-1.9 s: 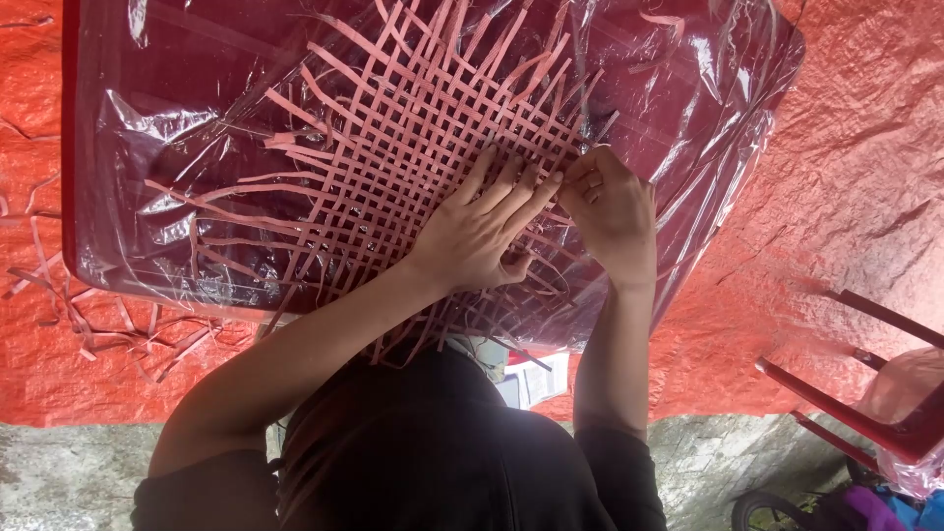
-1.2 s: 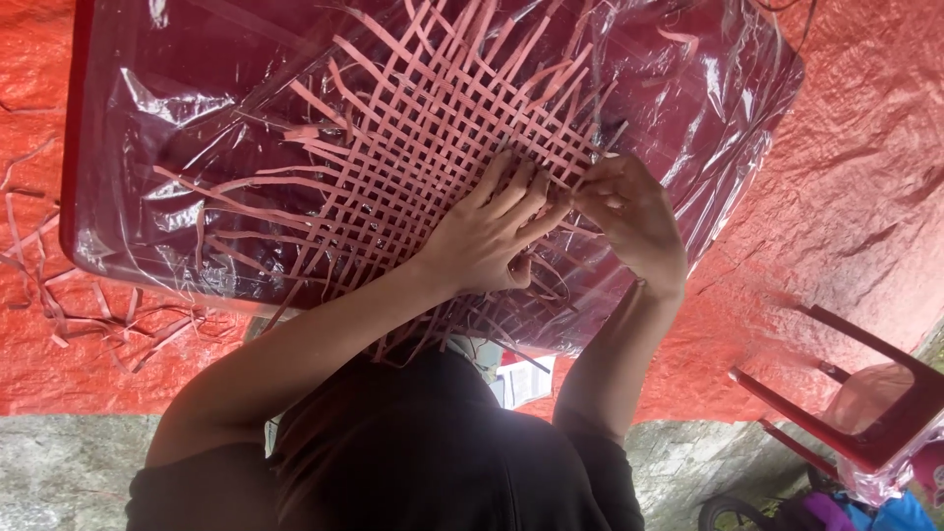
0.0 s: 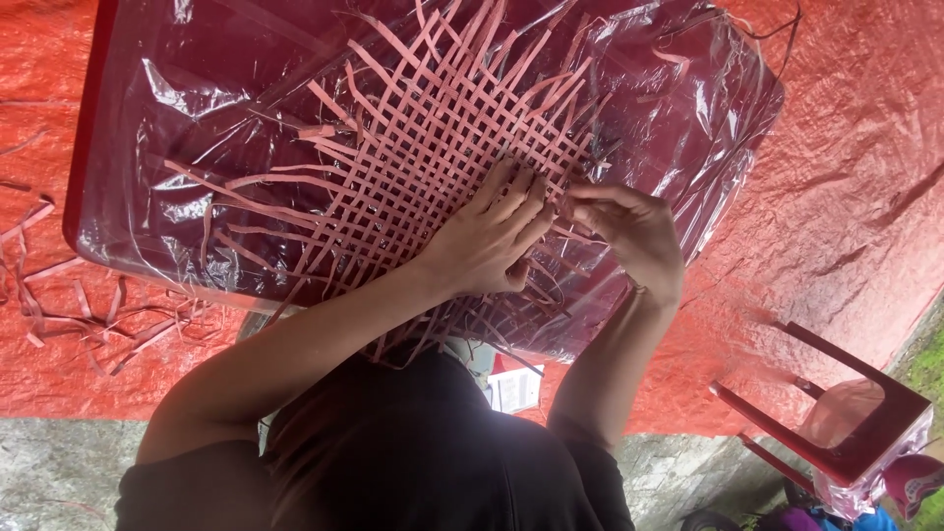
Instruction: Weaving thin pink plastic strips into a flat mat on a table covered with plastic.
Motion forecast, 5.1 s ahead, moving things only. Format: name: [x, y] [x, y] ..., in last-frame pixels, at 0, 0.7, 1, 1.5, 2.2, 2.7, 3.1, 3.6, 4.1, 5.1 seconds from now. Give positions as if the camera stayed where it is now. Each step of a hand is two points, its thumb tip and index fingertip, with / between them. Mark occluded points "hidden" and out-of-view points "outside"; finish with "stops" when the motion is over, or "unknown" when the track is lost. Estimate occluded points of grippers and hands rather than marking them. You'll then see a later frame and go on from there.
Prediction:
left hand: [523, 266]/[549, 209] [518, 267]/[544, 211] [522, 267]/[546, 204] [539, 275]/[542, 192] [553, 237]/[556, 182] [541, 234]/[556, 185] [523, 237]/[553, 187] [526, 242]/[553, 193] [533, 216]/[567, 180] [541, 222]/[579, 177]
right hand: [578, 214]/[571, 189] [554, 186]/[562, 190] [549, 186]/[560, 190] [547, 188]/[557, 191] [550, 186]/[558, 188] [558, 183]/[558, 190] [562, 187]/[574, 181] [564, 192]/[566, 189] [626, 193]/[631, 183] [609, 185]/[618, 180]

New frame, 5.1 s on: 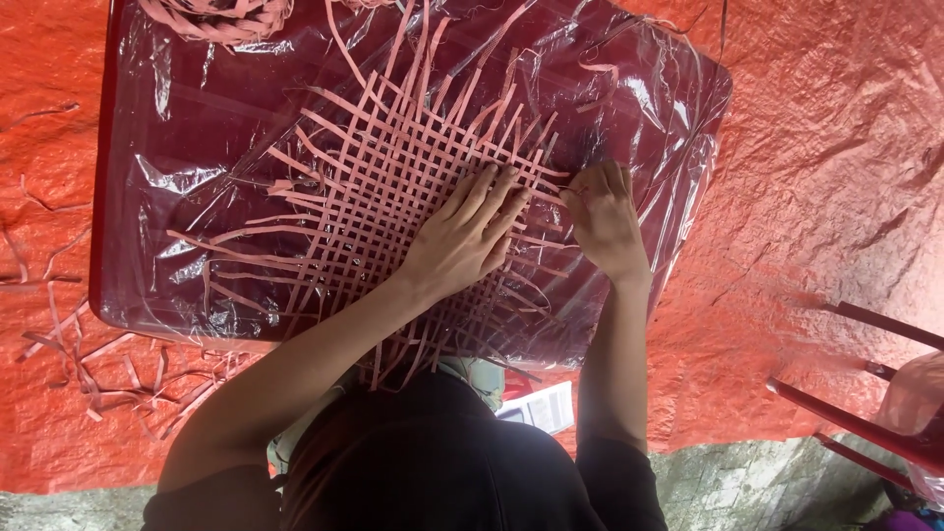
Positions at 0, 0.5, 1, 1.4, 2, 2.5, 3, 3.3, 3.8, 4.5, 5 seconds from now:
left hand: [505, 237]/[530, 191] [502, 240]/[527, 191] [501, 240]/[524, 182] [500, 243]/[522, 183] [501, 241]/[520, 183] [502, 243]/[524, 179] [504, 219]/[525, 173] [502, 214]/[526, 183] [503, 214]/[525, 184] [505, 190]/[528, 152] [520, 189]/[558, 123]
right hand: [563, 193]/[571, 187] [581, 177]/[560, 173] [534, 188]/[537, 185] [522, 185]/[534, 188] [518, 181]/[529, 185] [524, 186]/[535, 184] [527, 186]/[533, 184] [530, 188]/[534, 185] [539, 191]/[540, 190] [532, 192]/[541, 195] [552, 206]/[556, 203]

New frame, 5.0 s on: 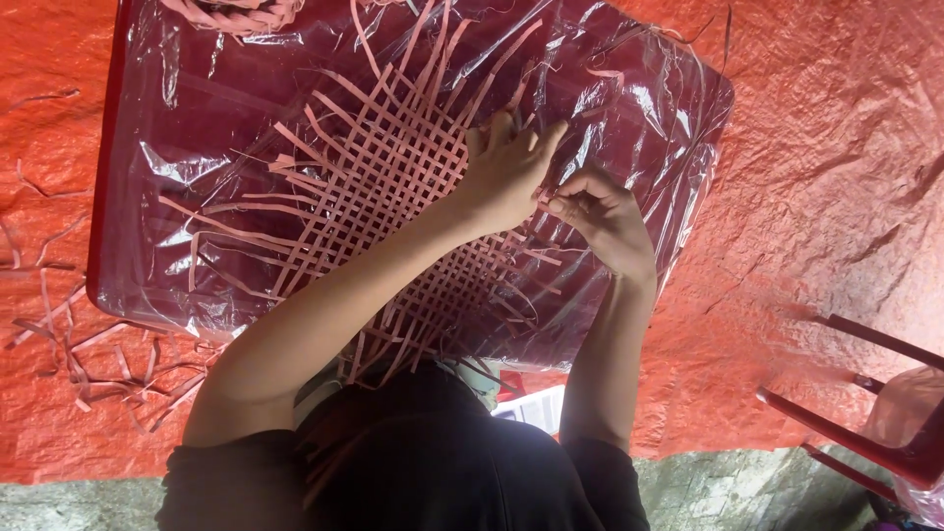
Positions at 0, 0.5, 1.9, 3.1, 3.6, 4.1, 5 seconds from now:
pink woven strip mat: [410, 224] [390, 223] [409, 215] [438, 204] [438, 210] stops
left hand: [521, 190]/[561, 125] [505, 179]/[538, 124] [519, 159]/[545, 127] [494, 180]/[552, 143] [495, 182]/[552, 139] [507, 177]/[550, 141] [518, 174]/[564, 143]
right hand: [552, 208]/[557, 205] [521, 199]/[530, 199] [516, 191]/[523, 190] [551, 183]/[552, 186] [538, 183]/[545, 183] [563, 191]/[568, 185] [576, 192]/[576, 183]

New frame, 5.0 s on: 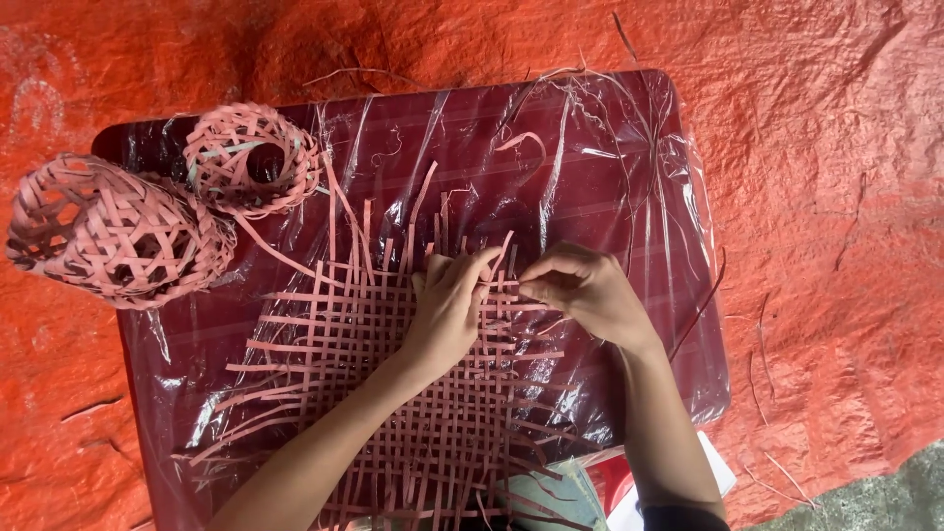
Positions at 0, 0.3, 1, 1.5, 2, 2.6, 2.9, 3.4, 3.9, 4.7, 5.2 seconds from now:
left hand: [473, 294]/[496, 250] [472, 294]/[499, 251] [470, 303]/[498, 255] [475, 423]/[461, 346] [481, 412]/[468, 350] [476, 404]/[454, 339] [483, 402]/[469, 349] [482, 398]/[468, 351] [488, 409]/[481, 362] [474, 415]/[510, 381] [481, 410]/[507, 390]
right hand: [526, 294]/[522, 284] [513, 303]/[514, 294] [502, 291]/[514, 273] [576, 317]/[577, 310] [568, 376]/[568, 367] [506, 365]/[507, 341] [497, 355]/[504, 347] [516, 350]/[495, 355] [562, 391]/[567, 382] [529, 449]/[514, 410] [504, 393]/[504, 399]

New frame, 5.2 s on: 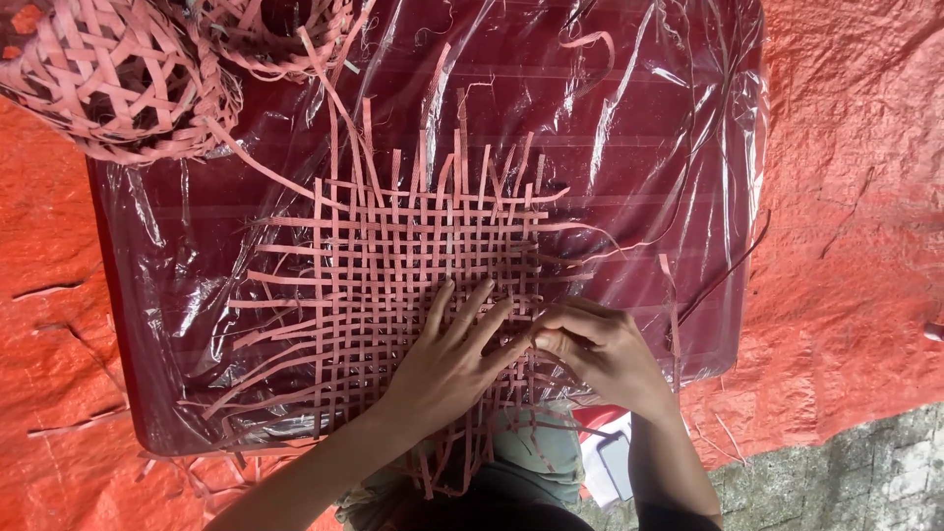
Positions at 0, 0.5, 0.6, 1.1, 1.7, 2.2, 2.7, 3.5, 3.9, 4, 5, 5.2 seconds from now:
left hand: [498, 353]/[533, 336] [505, 359]/[512, 313] [508, 354]/[504, 311] [501, 355]/[496, 341] [499, 350]/[494, 341] [499, 350]/[498, 336] [498, 351]/[505, 335] [491, 351]/[509, 335] [497, 345]/[510, 329] [494, 345]/[507, 327] [494, 350]/[504, 329] [491, 353]/[507, 337]
right hand: [536, 339]/[534, 345] [535, 325]/[534, 332] [536, 317]/[532, 328] [523, 319]/[525, 330] [522, 326]/[546, 343] [521, 322]/[540, 340] [519, 318]/[545, 340] [524, 318]/[535, 339] [525, 329]/[531, 330] stops

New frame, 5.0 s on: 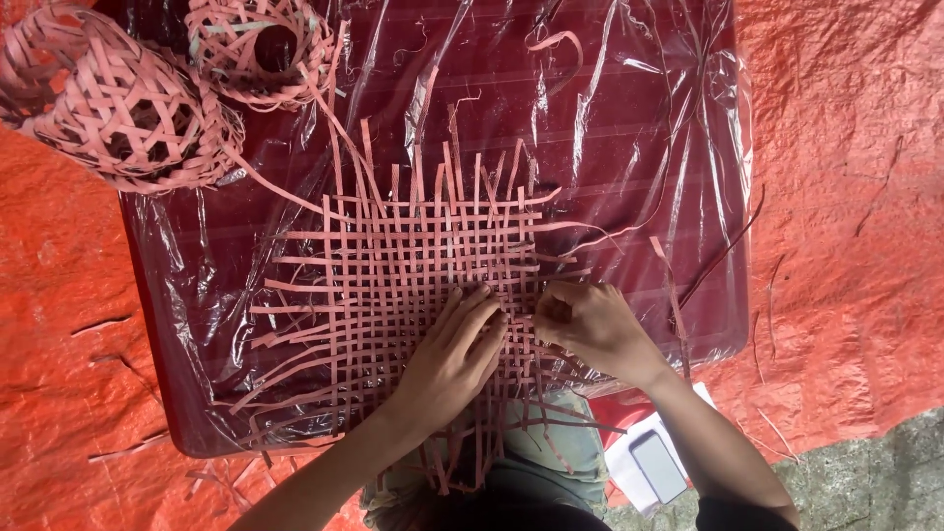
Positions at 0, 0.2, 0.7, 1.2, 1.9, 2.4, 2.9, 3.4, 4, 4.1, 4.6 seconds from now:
pink woven strip mat: [432, 307] [434, 308] [436, 310] [444, 311] [450, 318] [439, 316] [397, 285] [413, 277] [426, 257] [425, 257] [435, 242]
left hand: [497, 347]/[505, 326] [495, 350]/[508, 333] [513, 371]/[509, 326] [510, 350]/[501, 312] [536, 452]/[519, 400] [419, 514]/[439, 447] [379, 458]/[402, 438] [463, 461]/[447, 407] [440, 410]/[427, 401] [441, 411]/[432, 403] [429, 416]/[414, 390]
right hand: [530, 330]/[549, 335] [527, 326]/[547, 333] [542, 340]/[542, 340] [539, 332]/[544, 336] [569, 335]/[560, 335] [569, 348]/[558, 349] [527, 345]/[519, 347] [533, 331]/[522, 335] [539, 330]/[535, 333] [537, 336]/[534, 339] [527, 339]/[525, 347]

